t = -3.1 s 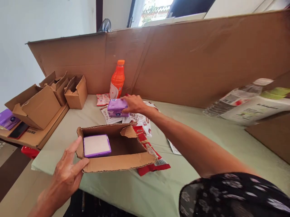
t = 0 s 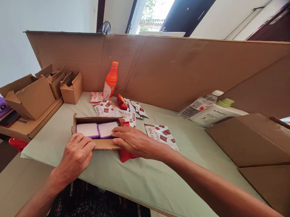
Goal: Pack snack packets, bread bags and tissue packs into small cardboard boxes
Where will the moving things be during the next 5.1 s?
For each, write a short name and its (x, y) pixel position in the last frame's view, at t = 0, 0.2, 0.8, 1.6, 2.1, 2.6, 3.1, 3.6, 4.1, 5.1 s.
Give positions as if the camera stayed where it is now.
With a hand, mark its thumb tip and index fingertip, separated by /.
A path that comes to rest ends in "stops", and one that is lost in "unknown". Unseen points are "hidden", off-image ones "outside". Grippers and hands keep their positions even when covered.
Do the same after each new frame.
small cardboard box: (99, 134) (98, 134) (102, 130) (94, 132) (94, 169) (240, 216) (256, 141) (261, 127) (238, 134) (238, 134)
red bread bag: (126, 153) (126, 153) (126, 153) (126, 153) (126, 153) (126, 153) (126, 153) (126, 153) (172, 142) (142, 126)
white Super Meal snack packet: (162, 136) (162, 136) (162, 136) (162, 136) (162, 136) (162, 136) (162, 136) (162, 136) (160, 128) (136, 125)
small cardboard box: (72, 89) (72, 89) (72, 89) (72, 89) (72, 89) (72, 89) (72, 89) (72, 89) (72, 89) (70, 99)
left hand: (89, 144)/(95, 148) (90, 144)/(96, 146) (80, 136)/(75, 123) (71, 142)/(78, 130) unknown
right hand: (113, 139)/(112, 142) (114, 143)/(110, 140) (109, 121)/(104, 113) (110, 144)/(104, 127) (116, 204)/(109, 176) outside (265, 162)/(274, 151) (256, 141)/(276, 134) (156, 136)/(158, 131) (141, 133)/(142, 128)

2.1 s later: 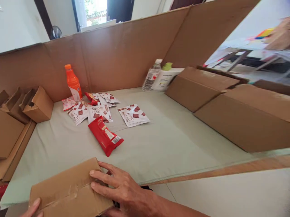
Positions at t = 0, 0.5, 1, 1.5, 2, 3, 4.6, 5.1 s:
small cardboard box: (68, 193) (192, 169) (190, 95) (189, 83) (177, 96) stops
red bread bag: (105, 136) (105, 136) (105, 136) (105, 136) (110, 139) (97, 128) (97, 128) (105, 129)
white Super Meal snack packet: (133, 115) (133, 115) (133, 115) (133, 115) (127, 115) (111, 119) (108, 119) (108, 119)
small cardboard box: (39, 105) (39, 105) (39, 105) (39, 105) (39, 105) (41, 123) (84, 154) (89, 161)
right hand: (104, 214)/(91, 188) (226, 190)/(209, 165) (200, 108)/(201, 98) (190, 95)/(198, 85) (131, 120)/(132, 115) (118, 124)/(119, 119) (106, 165)/(102, 158) (110, 130)/(108, 122)

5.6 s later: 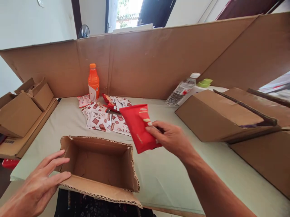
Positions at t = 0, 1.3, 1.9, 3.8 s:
red bread bag: (140, 128) hidden (88, 164) (91, 164)
white Super Meal snack packet: (120, 124) (120, 124) (120, 124) (112, 168)
small cardboard box: (100, 169) (89, 181) (95, 173) (93, 163)
left hand: (54, 179)/(72, 176) (62, 176)/(77, 175) (66, 176)/(77, 176) (98, 161)/(98, 157)

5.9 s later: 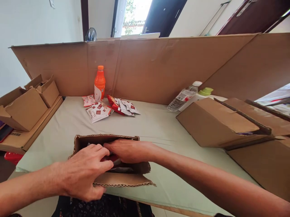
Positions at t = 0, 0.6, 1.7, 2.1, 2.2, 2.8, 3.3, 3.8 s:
white Super Meal snack packet: (98, 112) (97, 113) (100, 148) (100, 152) (102, 151) (106, 147) hidden hidden
small cardboard box: (113, 162) (109, 154) (110, 159) (110, 160) (110, 159) (111, 153) (108, 151) (145, 142)
left hand: (101, 188)/(109, 170) (103, 174)/(106, 168) unknown
right hand: (113, 160)/(110, 159) (97, 112)/(101, 108) (113, 150)/(107, 150) (108, 155)/(103, 152) (110, 152)/(101, 148) (140, 150)/(128, 141) (127, 172)/(120, 154) (168, 168)/(164, 147)

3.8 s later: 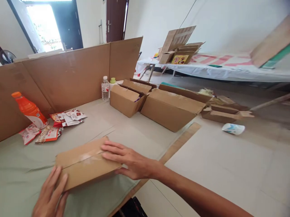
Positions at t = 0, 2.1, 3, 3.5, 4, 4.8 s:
small cardboard box: (86, 164) (137, 129) stops
small cardboard box: hidden outside (52, 181) (42, 202) (42, 202) (61, 189)
red bread bag: (57, 119) (57, 119) (61, 126) outside outside (49, 192)
left hand: (61, 189)/(67, 176) outside outside/(44, 208) outside outside/(1, 168) outside
right hand: (115, 172)/(102, 156) (101, 180)/(95, 171) (58, 122)/(60, 123) (26, 110)/(30, 106) (7, 197)/(5, 164) (65, 176)/(64, 179)

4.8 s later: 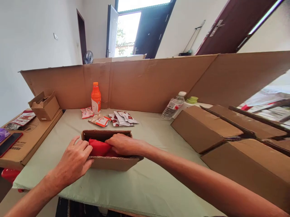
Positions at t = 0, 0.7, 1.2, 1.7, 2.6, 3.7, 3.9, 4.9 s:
small cardboard box: (111, 152) (109, 148) (109, 147) (108, 151) (106, 150) (103, 149) (126, 143) (182, 130)
red bread bag: (100, 148) (109, 154) (109, 154) (109, 154) (109, 154) hidden hidden hidden
bunch of white snack packets: (124, 118) (120, 118) (121, 117) (145, 104) (102, 143) hidden hidden hidden
left hand: (89, 157)/(91, 154) (97, 167)/(103, 157) (97, 164)/(103, 158) (92, 162)/(99, 164) (80, 161)/(80, 145) (80, 159)/(86, 148) (100, 146)/(109, 138) (116, 146)/(122, 138)
right hand: (114, 147)/(109, 149) (118, 116)/(120, 113) (123, 117)/(125, 116) (142, 113)/(144, 112) (135, 134)/(131, 135) (120, 164)/(114, 142) (141, 158)/(137, 139) unknown

